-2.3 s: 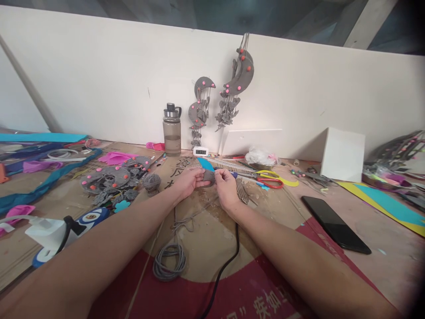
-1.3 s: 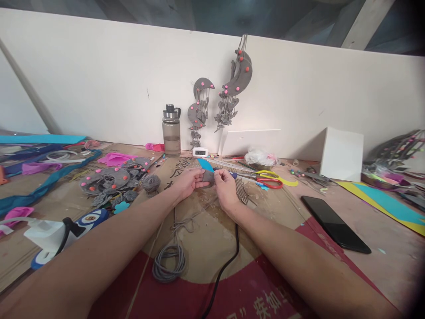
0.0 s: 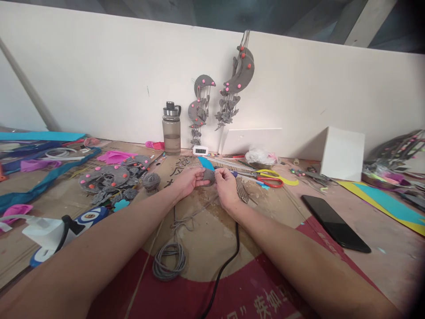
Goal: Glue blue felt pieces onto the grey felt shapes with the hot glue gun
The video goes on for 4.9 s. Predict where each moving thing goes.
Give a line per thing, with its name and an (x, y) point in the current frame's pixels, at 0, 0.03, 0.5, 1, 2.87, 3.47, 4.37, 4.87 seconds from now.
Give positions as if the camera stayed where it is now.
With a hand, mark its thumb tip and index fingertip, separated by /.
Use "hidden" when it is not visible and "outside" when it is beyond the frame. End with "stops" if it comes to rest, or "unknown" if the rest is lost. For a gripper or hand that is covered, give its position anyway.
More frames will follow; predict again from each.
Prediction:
left hand: (206, 170)/(206, 171) (206, 170)/(206, 171) (206, 170)/(207, 170) (205, 170)/(206, 170) (205, 169)/(206, 170) (205, 169)/(204, 170) (215, 178)/(208, 171) (212, 171)/(210, 170)

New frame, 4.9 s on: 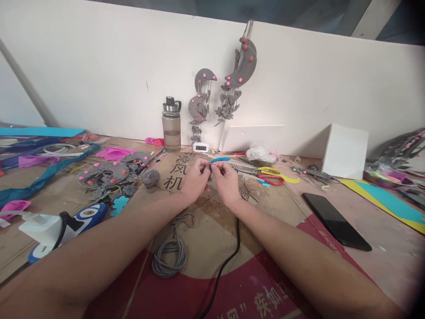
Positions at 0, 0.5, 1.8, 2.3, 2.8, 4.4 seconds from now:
blue crescent partly wrapped in grey yarn: (213, 163) (213, 163) (187, 153) (189, 155) (191, 155) (196, 155)
blue hot glue gun: (233, 172) (233, 172) (233, 172) (228, 172) (233, 158) (215, 163)
left hand: (212, 168)/(211, 167) (213, 164)/(213, 164) (183, 152)/(183, 153) (186, 154)/(186, 154) (188, 154)/(186, 155) (195, 154)/(193, 156)
right hand: (213, 166)/(211, 168) (214, 165)/(211, 167) (176, 197)/(179, 208) (221, 169)/(230, 173) (230, 164)/(232, 165) (209, 173)/(210, 162)

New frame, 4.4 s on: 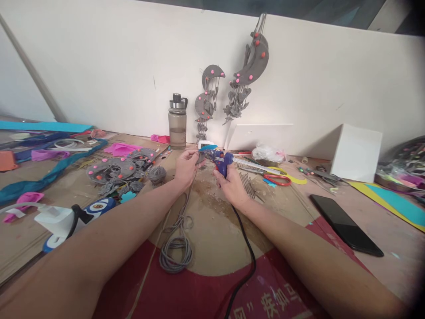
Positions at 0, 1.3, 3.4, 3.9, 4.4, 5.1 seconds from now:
right hand: (215, 171)/(216, 160) (219, 168)/(221, 165) (218, 171)/(219, 161) (214, 172)/(215, 158) (219, 170)/(221, 163) (226, 172)/(227, 172)

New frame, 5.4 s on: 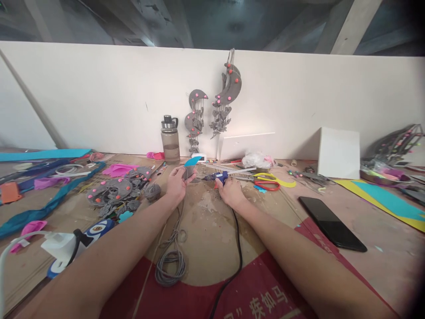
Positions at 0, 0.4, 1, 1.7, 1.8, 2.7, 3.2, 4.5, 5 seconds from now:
blue crescent partly wrapped in grey yarn: (191, 167) (190, 168) (191, 166) (190, 166) (191, 165) (199, 158) (201, 160) stops
left hand: (186, 168)/(184, 169) (186, 168)/(184, 169) (188, 169)/(185, 169) (188, 168)/(189, 166) (190, 168)/(191, 165) (194, 159)/(194, 160) (196, 160)/(196, 161) stops
right hand: (216, 180)/(220, 183) (217, 179)/(220, 180) (206, 185)/(206, 184) (191, 170)/(197, 170) unknown

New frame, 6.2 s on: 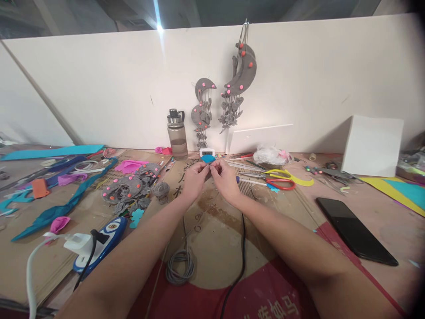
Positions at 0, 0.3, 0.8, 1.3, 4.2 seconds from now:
blue crescent partly wrapped in grey yarn: (208, 163) (206, 163) (200, 162) (190, 160) hidden
blue hot glue gun: (237, 179) (237, 179) (237, 179) (237, 179) (208, 168)
left hand: (210, 167)/(211, 171) (210, 165)/(207, 168) (201, 163)/(199, 164) (188, 162)/(187, 162) unknown
right hand: (212, 167)/(212, 170) (214, 168)/(212, 169) (212, 168)/(211, 170) (205, 172)/(204, 175) (207, 175)/(208, 167)

